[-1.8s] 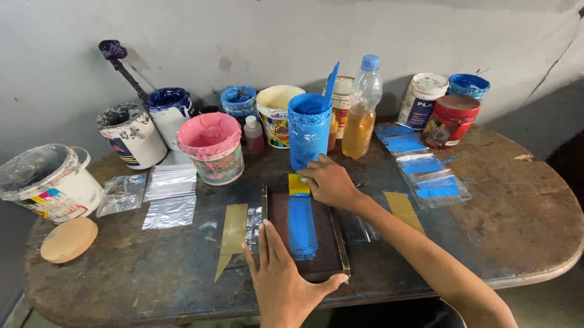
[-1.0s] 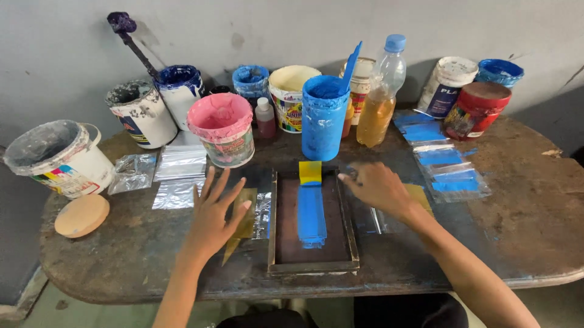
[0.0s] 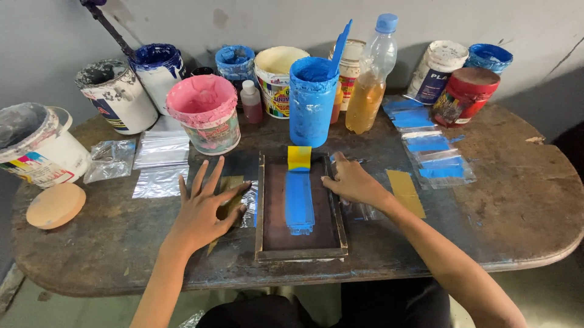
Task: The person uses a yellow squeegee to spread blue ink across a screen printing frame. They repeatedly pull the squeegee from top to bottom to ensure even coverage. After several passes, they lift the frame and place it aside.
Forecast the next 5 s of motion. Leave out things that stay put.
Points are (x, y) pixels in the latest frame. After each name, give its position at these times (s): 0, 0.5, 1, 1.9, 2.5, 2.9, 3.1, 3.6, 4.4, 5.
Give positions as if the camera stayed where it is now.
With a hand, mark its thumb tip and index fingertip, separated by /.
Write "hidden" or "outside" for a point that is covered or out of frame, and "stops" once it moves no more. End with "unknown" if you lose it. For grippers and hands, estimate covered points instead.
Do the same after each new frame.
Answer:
wooden screen printing frame: (300, 205) (301, 204) (305, 200) (373, 180) (382, 189) (382, 190) (381, 190) (380, 183) (380, 185) (375, 186)
strip of clear plastic bags with blue stripes: (250, 204) (250, 204) (250, 204) (250, 204) (250, 204) (291, 203) (291, 203) (287, 204) stops
left hand: (241, 207)/(247, 187) (242, 207)/(247, 186) (243, 208)/(247, 184) (243, 208)/(247, 183) (245, 210)/(250, 194) (245, 207)/(241, 204) (246, 205)/(242, 204) (241, 200)/(235, 206) (243, 196)/(240, 206) (235, 194)/(233, 207)
right hand: (323, 183)/(332, 168) (324, 183)/(333, 165) (324, 182)/(338, 157) (389, 154)/(390, 141) (400, 157)/(398, 138) (398, 159)/(396, 136) (397, 159)/(397, 144) (400, 156)/(409, 148) (400, 157)/(402, 141) (395, 157)/(401, 146)

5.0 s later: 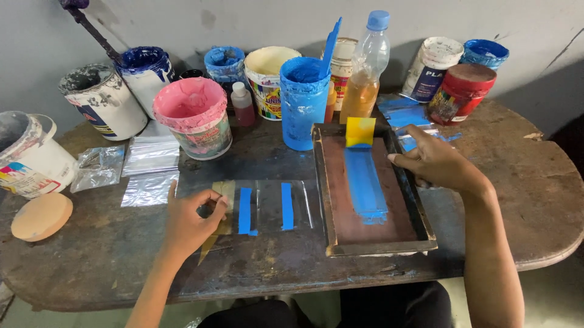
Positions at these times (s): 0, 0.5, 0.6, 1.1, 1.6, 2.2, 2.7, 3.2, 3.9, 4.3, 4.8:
yellow squeegee: (360, 132) (360, 132) (360, 132) (360, 132) (360, 132) (360, 132) (360, 132) (360, 132) (360, 132) (344, 157) (365, 161)
wooden screen printing frame: (370, 189) (364, 186) (353, 193) (325, 208) (325, 210) (326, 211) stops
strip of clear plastic bags with blue stripes: (277, 206) (271, 207) (271, 207) (232, 204) stops
left hand: (226, 200)/(225, 212) (220, 198)/(218, 214) (221, 194)/(213, 211) (217, 194)/(215, 201) (297, 171)/(291, 159) (298, 179)/(291, 161) (300, 180)/(292, 161) (302, 181)/(290, 161) (307, 186)/(291, 162) stops
right hand: (390, 158)/(396, 146) (387, 159)/(393, 147) (379, 164)/(383, 148) (348, 175)/(355, 158) (345, 181)/(352, 158) (346, 182)/(352, 158) (347, 182)/(351, 159) (345, 183)/(351, 163) (346, 164)/(355, 147) (324, 158)/(321, 147) (328, 176)/(329, 176)

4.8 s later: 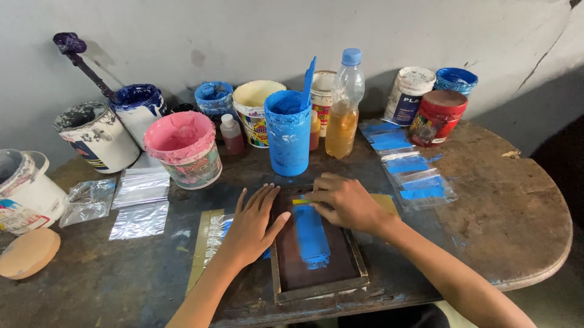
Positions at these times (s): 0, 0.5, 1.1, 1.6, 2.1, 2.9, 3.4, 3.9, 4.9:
yellow squeegee: (302, 201) (304, 200) (305, 203) (304, 197) (304, 195) (303, 199) (301, 204) (299, 212) (304, 255)
left hand: (289, 213)/(279, 191) (289, 213)/(280, 191) (290, 215)/(280, 191) (308, 254)/(286, 187) (308, 256)/(286, 186) (308, 258)/(284, 187) (308, 258)/(284, 187) (290, 222)/(281, 188) (286, 220)/(275, 188)
right hand: (312, 203)/(313, 202) (315, 204)/(316, 202) (314, 202)/(316, 202) (314, 198)/(310, 195) (313, 197)/(308, 192) (313, 202)/(308, 195) (319, 202)/(309, 198) (318, 209)/(312, 213) (340, 254)/(318, 252)

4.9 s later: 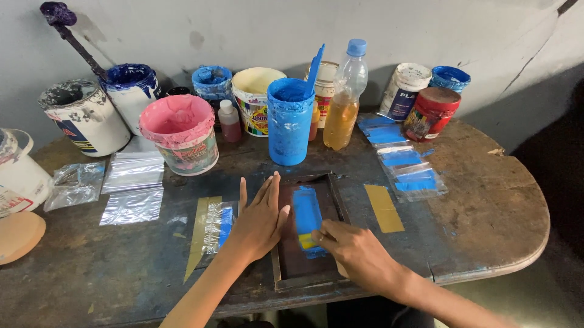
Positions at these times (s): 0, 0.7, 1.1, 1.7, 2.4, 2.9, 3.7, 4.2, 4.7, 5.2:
yellow squeegee: (308, 241) (308, 187) (303, 190) (309, 237) (305, 226) (308, 246) (300, 197) (305, 228) (309, 251) (309, 240)
right hand: (341, 241)/(319, 238) (321, 185)/(315, 184) (316, 188)/(310, 189) (337, 239)/(322, 238) (321, 228)/(313, 224) (329, 247)/(318, 241) (316, 196)/(311, 201) (334, 230)/(316, 229) (346, 260)/(319, 251) (337, 240)/(314, 234)

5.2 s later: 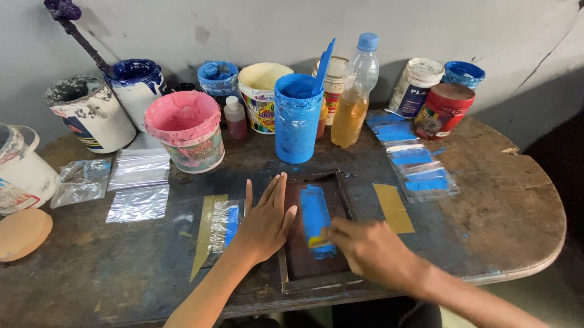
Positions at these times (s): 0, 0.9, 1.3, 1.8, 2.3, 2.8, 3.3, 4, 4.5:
yellow squeegee: (318, 241) (325, 170) (354, 156) stops
wooden screen printing frame: (319, 231) (319, 231) (319, 231) (321, 229) (322, 223) (337, 206) (373, 182) (344, 213) (352, 209)
strip of clear plastic bags with blue stripes: (224, 225) (224, 225) (224, 225) (224, 225) (260, 221) (267, 221) (268, 220) (255, 221) (254, 221)
left hand: (294, 207)/(284, 175) (218, 234)/(210, 206) (213, 237)/(213, 209) (214, 238)/(218, 213) (216, 238)/(217, 215) (212, 240)/(215, 217) (202, 244)/(209, 217) (185, 247)/(193, 217) (185, 231)/(170, 216)
right hand: (347, 242)/(323, 235) (320, 168)/(310, 157) (328, 171)/(328, 153) (333, 191)/(341, 174) (337, 184)/(341, 176) (349, 173)/(349, 154) (385, 151)/(385, 138) (359, 173)/(366, 167) (365, 171)/(372, 162)

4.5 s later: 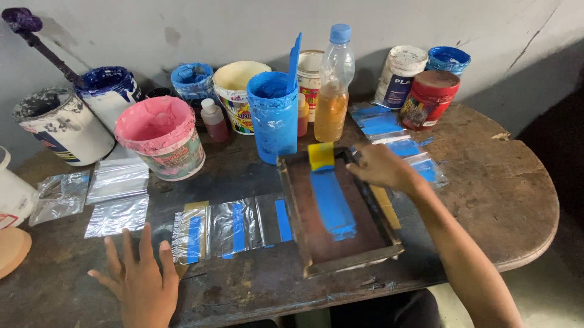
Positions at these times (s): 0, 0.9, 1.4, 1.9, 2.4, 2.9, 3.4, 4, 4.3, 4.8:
yellow squeegee: (321, 157) (321, 157) (321, 157) (321, 157) (321, 157) (307, 174) (305, 184) (302, 183) (300, 185) (301, 180)
wooden screen printing frame: (336, 210) (325, 219) (322, 221) stops
right hand: (349, 168)/(356, 158) (338, 174)/(341, 157) (334, 177)/(340, 171) (333, 178)/(339, 174) (324, 165)/(327, 149) (318, 175)/(313, 163) (320, 190)/(321, 187) (319, 189)/(319, 187) (320, 193)/(316, 189) (320, 184)/(320, 180)

